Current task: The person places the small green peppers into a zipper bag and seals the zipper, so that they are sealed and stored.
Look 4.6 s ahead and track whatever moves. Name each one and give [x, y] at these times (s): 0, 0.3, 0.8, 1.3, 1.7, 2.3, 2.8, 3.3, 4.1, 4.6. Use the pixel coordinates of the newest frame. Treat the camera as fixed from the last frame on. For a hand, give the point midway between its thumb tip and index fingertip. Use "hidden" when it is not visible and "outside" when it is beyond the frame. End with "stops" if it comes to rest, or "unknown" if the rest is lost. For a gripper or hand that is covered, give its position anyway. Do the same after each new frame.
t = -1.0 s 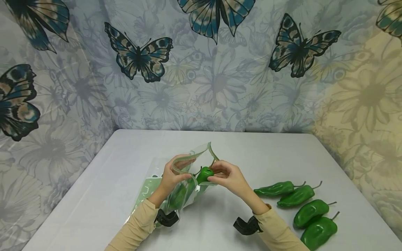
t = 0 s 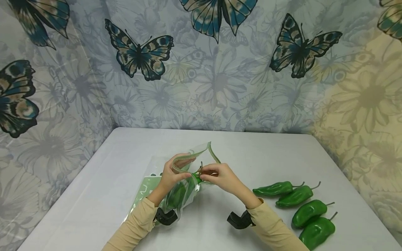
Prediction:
right hand: [204, 175] [205, 169] [209, 167] [208, 172] [214, 176] [228, 176] [255, 169] [276, 166] [293, 168] [294, 173]

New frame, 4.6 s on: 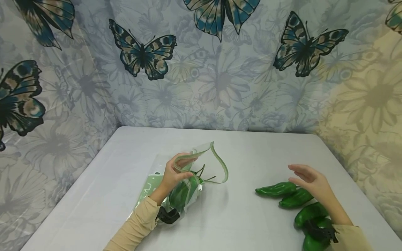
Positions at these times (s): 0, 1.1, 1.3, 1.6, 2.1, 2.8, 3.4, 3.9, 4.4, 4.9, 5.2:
small green pepper: [278, 190] [278, 190] [278, 190] [278, 190] [276, 188] [275, 188] [274, 187] [273, 184] [271, 183] [272, 181] [273, 177]
right hand: [297, 174] [290, 181] [290, 181] [290, 182] [289, 184] [290, 187] [289, 190] [290, 185] [289, 184] [289, 182] [291, 179]

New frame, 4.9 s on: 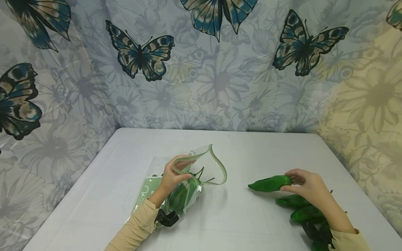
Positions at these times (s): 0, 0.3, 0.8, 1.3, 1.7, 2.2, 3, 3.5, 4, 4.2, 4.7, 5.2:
small green pepper: [271, 183] [272, 180] [267, 179] [269, 175] [268, 175] [261, 175] [258, 175] [253, 171] [247, 166] [242, 164] [232, 164] [224, 163]
right hand: [289, 183] [291, 180] [285, 177] [290, 177] [289, 175] [281, 174] [279, 172] [276, 166] [269, 163] [264, 163] [254, 164] [246, 163]

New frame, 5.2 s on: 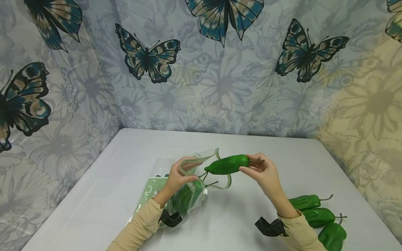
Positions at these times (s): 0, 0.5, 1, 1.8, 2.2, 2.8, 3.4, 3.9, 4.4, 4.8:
small green pepper: [227, 165] [220, 164] [215, 164] [210, 165] [208, 168] [206, 172] [202, 175] [200, 176] [197, 180] [194, 184]
right hand: [249, 165] [241, 165] [234, 163] [229, 165] [226, 167] [221, 170] [217, 172] [215, 172] [212, 175] [208, 179]

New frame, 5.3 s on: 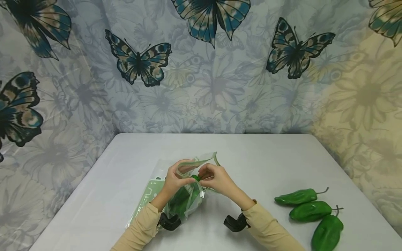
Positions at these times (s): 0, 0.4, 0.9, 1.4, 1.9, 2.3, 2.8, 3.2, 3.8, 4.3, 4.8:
right hand: [204, 179] [202, 179] [207, 178] [213, 177] [223, 177] [245, 170] [274, 168] [298, 172] [319, 176] [341, 187] [342, 195]

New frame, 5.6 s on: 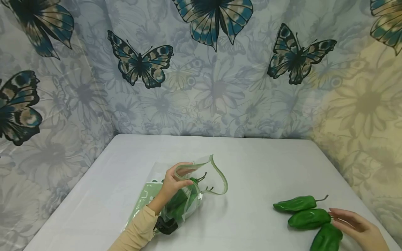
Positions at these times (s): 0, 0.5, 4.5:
small green pepper: [326, 239] [326, 239] [313, 226]

